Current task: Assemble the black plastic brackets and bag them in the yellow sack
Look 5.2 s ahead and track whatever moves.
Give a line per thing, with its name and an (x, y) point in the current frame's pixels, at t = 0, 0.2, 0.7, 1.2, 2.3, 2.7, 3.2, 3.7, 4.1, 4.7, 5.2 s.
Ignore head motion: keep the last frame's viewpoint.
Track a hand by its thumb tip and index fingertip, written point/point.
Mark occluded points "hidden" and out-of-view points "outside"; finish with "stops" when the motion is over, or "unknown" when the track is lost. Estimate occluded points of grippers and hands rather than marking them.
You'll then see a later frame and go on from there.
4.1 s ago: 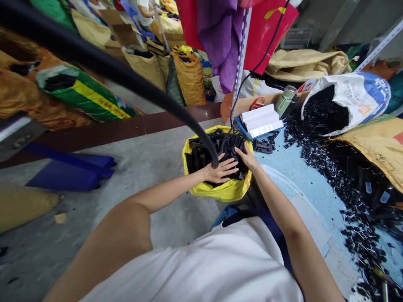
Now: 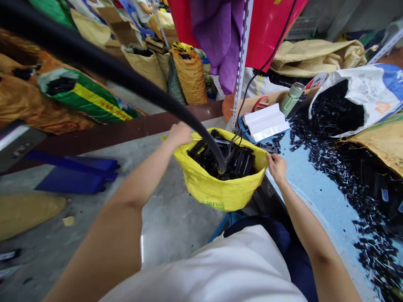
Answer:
yellow woven sack of black brackets: (222, 170) (222, 171) (222, 163) (220, 164) (216, 160) (215, 163) (230, 156) stops
right hand: (268, 153)/(267, 162) (269, 154)/(270, 165) (273, 153)/(273, 165) (270, 160)/(270, 169) (239, 174)/(238, 175) (243, 172)/(243, 171) (277, 197)/(279, 186) (339, 267)/(336, 261) (340, 275)/(337, 269) (366, 250)/(364, 245) outside

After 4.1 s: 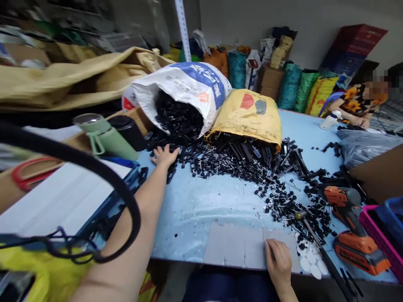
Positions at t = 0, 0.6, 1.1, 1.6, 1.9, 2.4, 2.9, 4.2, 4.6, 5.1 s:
long black plastic bracket body: hidden hidden hidden hidden hidden hidden hidden (250, 211) (240, 216) (244, 190)
short black plastic link: hidden hidden hidden hidden hidden (179, 172) (172, 174) (185, 182) (194, 195) (214, 215)
left hand: (179, 147)/(170, 146) (185, 173)/(179, 164) (187, 176)/(180, 166) (186, 175)/(180, 166) (186, 176)/(181, 166) (185, 174)/(175, 167) (178, 181)/(177, 178) (188, 191)/(181, 189) (196, 194)/(193, 191) (212, 220)/(216, 209)
right hand: (267, 245)/(264, 241) (262, 209)/(260, 205) (281, 142)/(284, 138) unknown

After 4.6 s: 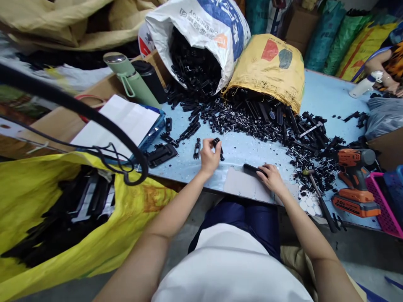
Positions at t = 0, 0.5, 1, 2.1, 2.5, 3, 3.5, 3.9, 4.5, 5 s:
long black plastic bracket body: (253, 170) (258, 150) (252, 158) (249, 178) (248, 179) (240, 179) (235, 179) (249, 176) stops
short black plastic link: (216, 144) (232, 163) (239, 169) hidden hidden hidden hidden (239, 184) stops
thin black plastic arm: hidden hidden hidden hidden hidden (267, 191) (269, 187) (267, 182) stops
left hand: (218, 143)/(215, 141) (231, 164)/(234, 158) (238, 170)/(241, 163) (247, 180)/(256, 174) (243, 178)/(247, 174) (254, 187)/(255, 177) (255, 195)/(251, 182) (242, 139)/(245, 137) (232, 157)/(236, 157) (234, 170)/(238, 173)
right hand: (258, 172)/(257, 169) (258, 153)/(258, 146) (249, 160)/(247, 152) (286, 143)/(284, 138) (309, 132)/(302, 133) (263, 197)/(266, 194) (260, 191)/(264, 188) (268, 187)/(272, 184) (265, 146)/(262, 145) (266, 172)/(264, 171)

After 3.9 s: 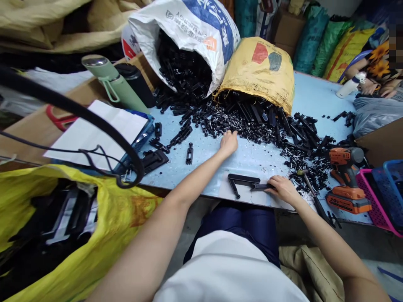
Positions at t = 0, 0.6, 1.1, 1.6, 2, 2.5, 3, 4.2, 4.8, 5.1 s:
long black plastic bracket body: (244, 179) (244, 179) (246, 180) (246, 179) (244, 180) (251, 179) (269, 226) (229, 145) stops
short black plastic link: (190, 154) (190, 154) (190, 154) (190, 154) (190, 154) (190, 154) (190, 154) (200, 155) (227, 171) (227, 170)
long black plastic bracket body: hidden hidden hidden hidden hidden hidden hidden (273, 152) (240, 156) (245, 162)
left hand: (235, 142)/(239, 140) (227, 161)/(230, 160) (229, 174)/(233, 177) (232, 176)/(233, 174) (231, 178)/(233, 173) (254, 183)/(245, 177) (247, 220)/(267, 208) (204, 155)/(201, 153) (226, 172)/(229, 166) (228, 171)/(231, 166)
right hand: (263, 189)/(268, 186) (259, 148)/(257, 147) (261, 174)/(259, 173) (261, 178)/(258, 178) (260, 181)/(254, 182) (264, 188)/(273, 187) (277, 207)/(255, 185) (276, 156)/(274, 151) (240, 164)/(241, 151) (243, 165)/(242, 154)

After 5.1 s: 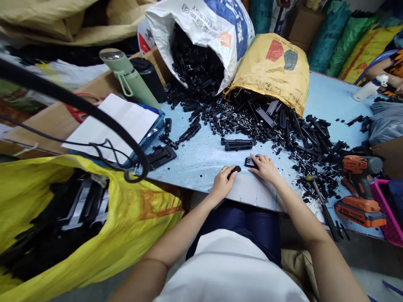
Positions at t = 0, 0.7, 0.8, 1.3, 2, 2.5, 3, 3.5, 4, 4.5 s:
short black plastic link: (234, 171) (247, 173) (246, 172) (243, 172) hidden hidden hidden hidden (237, 191) (237, 191)
long black plastic bracket body: (252, 164) (256, 172) (255, 172) (251, 182) (243, 183) (240, 185) (237, 186) (238, 184) (247, 185) (247, 185)
thin black plastic arm: hidden hidden hidden hidden hidden (271, 202) (278, 195) (275, 200) (279, 196) (279, 199)
small hammer with black handle: (322, 203) (322, 203) (322, 203) (322, 203) (287, 166) (325, 205) stops
left hand: (236, 172)/(239, 167) (247, 177)/(250, 168) (247, 175)/(251, 165) (242, 174)/(246, 164) (247, 186)/(250, 180) (257, 203)/(254, 185) (255, 197)/(250, 185) (256, 199)/(252, 186) (253, 134)/(254, 134) (231, 167)/(235, 165)
right hand: (250, 166)/(250, 155) (255, 176)/(249, 162) (254, 177)/(249, 161) (250, 170)/(247, 159) (278, 164)/(276, 157) (260, 201)/(263, 197) (262, 192)/(262, 191) (261, 195)/(265, 192) (271, 183)/(271, 179) (276, 164)/(274, 162)

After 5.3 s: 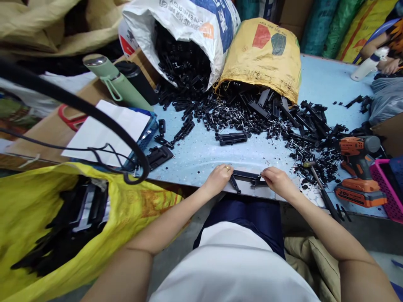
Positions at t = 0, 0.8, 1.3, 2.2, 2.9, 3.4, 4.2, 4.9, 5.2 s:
long black plastic bracket body: (247, 176) (251, 177) (262, 222) (234, 143) stops
long black plastic bracket body: hidden hidden hidden (260, 113) (261, 152) (255, 162) (266, 172) (257, 166) (260, 168)
short black plastic link: hidden hidden hidden hidden (201, 129) (239, 160) (239, 166) (246, 165) (247, 167)
left hand: (229, 172)/(233, 171) (250, 183)/(250, 172) (247, 206)/(249, 214) (206, 127)/(203, 121) (200, 132)/(202, 130) (239, 160)/(242, 155) (241, 166)/(243, 160) (243, 168)/(248, 159) (246, 170)/(252, 162)
right hand: (262, 175)/(258, 177) (261, 184)/(268, 179) (279, 219)/(276, 222) (257, 116)/(260, 112) (257, 154)/(263, 146) (254, 170)/(250, 159) (259, 164)/(266, 157) (253, 171)/(249, 156) (255, 174)/(251, 158)

